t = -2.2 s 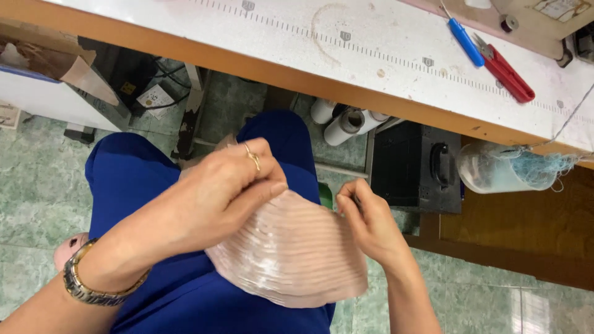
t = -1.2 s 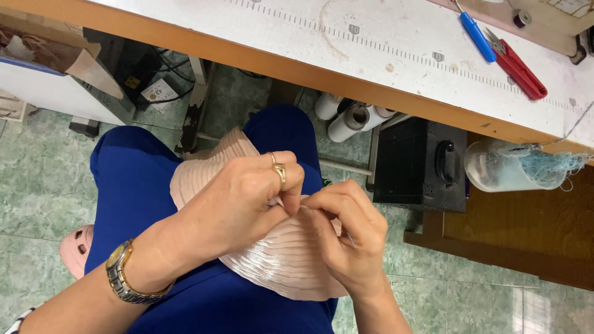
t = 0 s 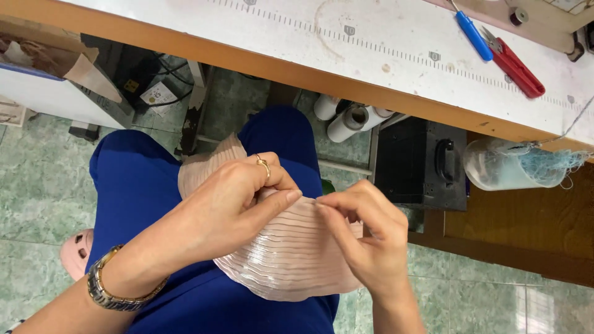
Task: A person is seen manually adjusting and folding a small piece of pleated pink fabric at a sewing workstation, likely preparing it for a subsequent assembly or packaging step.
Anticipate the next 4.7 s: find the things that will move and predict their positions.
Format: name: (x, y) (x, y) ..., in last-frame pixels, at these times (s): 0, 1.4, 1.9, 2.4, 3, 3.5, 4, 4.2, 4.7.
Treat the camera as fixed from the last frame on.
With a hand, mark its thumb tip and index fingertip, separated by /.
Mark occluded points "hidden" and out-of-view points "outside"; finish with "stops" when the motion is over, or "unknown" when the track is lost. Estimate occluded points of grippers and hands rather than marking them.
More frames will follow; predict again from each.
pleated pink fabric: (277, 241) (284, 245) (283, 244) (282, 247) (282, 243) (287, 245) stops
left hand: (296, 193)/(287, 214) (300, 202)/(298, 215) (293, 198)/(292, 210) (297, 205)/(284, 220) (298, 198)/(300, 201) (311, 205)/(306, 219) (315, 205)/(309, 222) (312, 198)/(301, 217) (316, 196)/(300, 218)
right hand: (322, 206)/(320, 205) (344, 199)/(344, 205) (331, 213)/(324, 216) (324, 206)/(320, 213) (363, 195)/(364, 203) (338, 205)/(332, 210) (326, 212)/(325, 220) (375, 204)/(373, 210) (325, 206)/(323, 212)

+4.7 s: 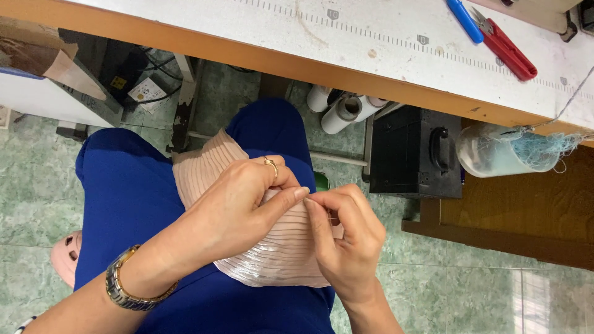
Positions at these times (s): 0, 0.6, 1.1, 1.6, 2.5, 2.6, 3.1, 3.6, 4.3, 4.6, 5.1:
pleated pink fabric: (278, 241) (279, 250) (277, 251) (284, 243) (278, 241) (278, 241) (285, 239) stops
left hand: (304, 189)/(289, 212) (319, 210)/(319, 217) (310, 191)/(307, 206) (318, 194)/(315, 210) (303, 201)/(293, 215) (305, 205)/(295, 218) (312, 199)/(314, 201) (312, 194)/(302, 200) (311, 193)/(311, 211) (308, 197)/(305, 217) (308, 194)/(304, 212)
right hand: (313, 199)/(312, 205) (339, 208)/(334, 215) (343, 254)/(350, 259) (375, 225)/(358, 214) (323, 202)/(322, 211) (333, 200)/(334, 208) (336, 203)/(332, 205) (320, 204)/(312, 197) (324, 206)/(319, 201) (323, 202)/(319, 211) (321, 209)/(332, 201)

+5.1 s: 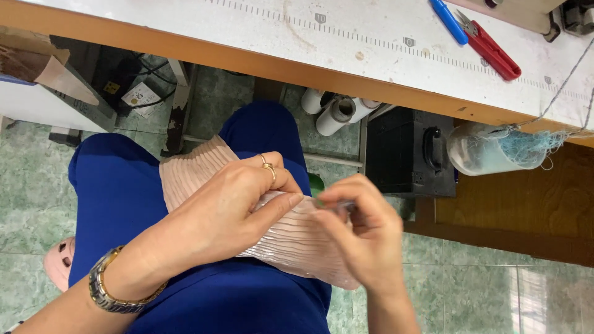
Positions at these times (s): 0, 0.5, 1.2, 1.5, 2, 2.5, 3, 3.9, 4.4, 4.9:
pleated pink fabric: (277, 237) (268, 236) (266, 238) (256, 233) (250, 232) (244, 236) (245, 235) (245, 227) (251, 232) (242, 237)
left hand: (297, 195)/(294, 213) (295, 205)/(282, 213) (253, 152)/(264, 167) (256, 154)/(254, 172) (273, 191)/(266, 188) (269, 188)/(249, 201) (275, 194)/(281, 192) (262, 181)/(264, 199) (268, 182)/(262, 206) (270, 195)/(273, 200)
right hand: (311, 210)/(321, 202) (328, 208)/(330, 211) (330, 258)/(338, 256) (394, 271)/(385, 294) (296, 196)/(296, 204) (280, 192)/(281, 201) (306, 180)/(305, 185) (287, 183)/(282, 182) (292, 178)/(289, 190) (310, 180)/(309, 186)

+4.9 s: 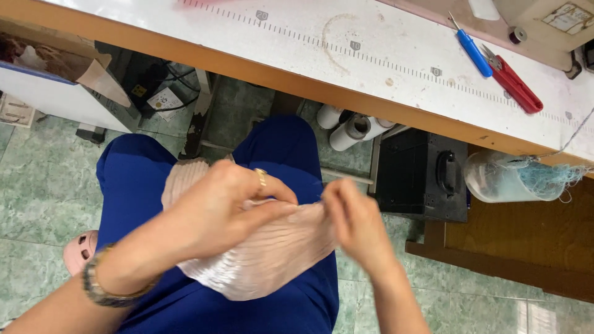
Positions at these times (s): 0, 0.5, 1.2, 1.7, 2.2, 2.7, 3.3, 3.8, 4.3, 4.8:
pleated pink fabric: (262, 246) (264, 244) (265, 246) (271, 245) (262, 255) (273, 220) (255, 244) stops
left hand: (295, 208)/(297, 213) (280, 212)/(278, 208) (271, 201)/(269, 220) (295, 209)/(303, 205) (274, 215)/(270, 220) (273, 181)/(273, 187) (288, 195)/(274, 218) (289, 196)/(283, 214) (287, 198)/(278, 216) (285, 210)/(286, 215)
right hand: (329, 196)/(326, 202) (304, 207)/(302, 211) (299, 201)/(300, 207) (317, 200)/(315, 211) (327, 222)/(323, 227) (353, 261)/(337, 244) (312, 210)/(308, 213) (299, 206)/(294, 211) (330, 205)/(332, 198) (317, 216)/(318, 222)

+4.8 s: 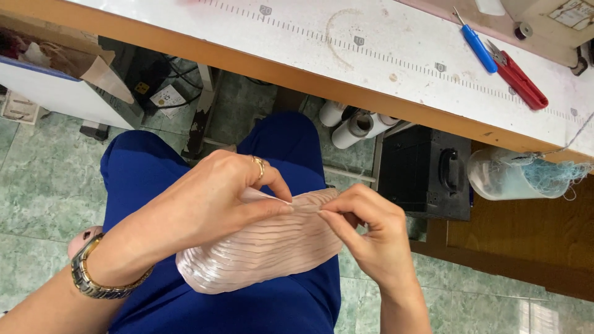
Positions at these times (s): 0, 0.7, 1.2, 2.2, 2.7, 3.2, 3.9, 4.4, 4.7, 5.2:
pleated pink fabric: (260, 241) (272, 235) (269, 238) (275, 234) (278, 233) (274, 238) (273, 238) (272, 239) (274, 237) (274, 243)
left hand: (289, 206)/(290, 211) (289, 192)/(280, 210) (279, 196)/(277, 206) (286, 202)/(286, 202) (289, 194)/(279, 208) (303, 201)/(297, 207) (303, 198)/(306, 207) (302, 199)/(311, 203) (296, 196)/(306, 202) (302, 197)/(312, 203)
right hand: (321, 212)/(322, 217) (311, 205)/(302, 192) (305, 206)/(302, 190) (331, 184)/(334, 191) (320, 201)/(314, 193) (314, 203)/(311, 198) (322, 198)/(320, 193) (319, 201)/(313, 203) (348, 197)/(343, 198) (337, 194)/(331, 199)

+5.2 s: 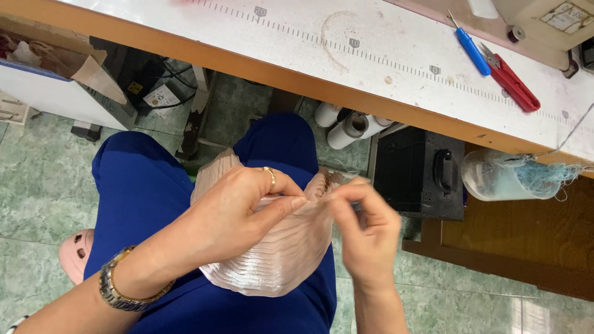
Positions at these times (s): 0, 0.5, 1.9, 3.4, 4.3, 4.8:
left hand: (299, 200)/(310, 206) (299, 210)/(304, 214) (272, 200)/(268, 218) (301, 203)/(296, 226) (295, 209)/(286, 224) (288, 210)/(282, 222)
right hand: (334, 196)/(328, 201) (339, 197)/(337, 203) (368, 189)/(363, 195) (324, 202)/(317, 205) (312, 227)/(313, 204) (314, 219)/(308, 207)

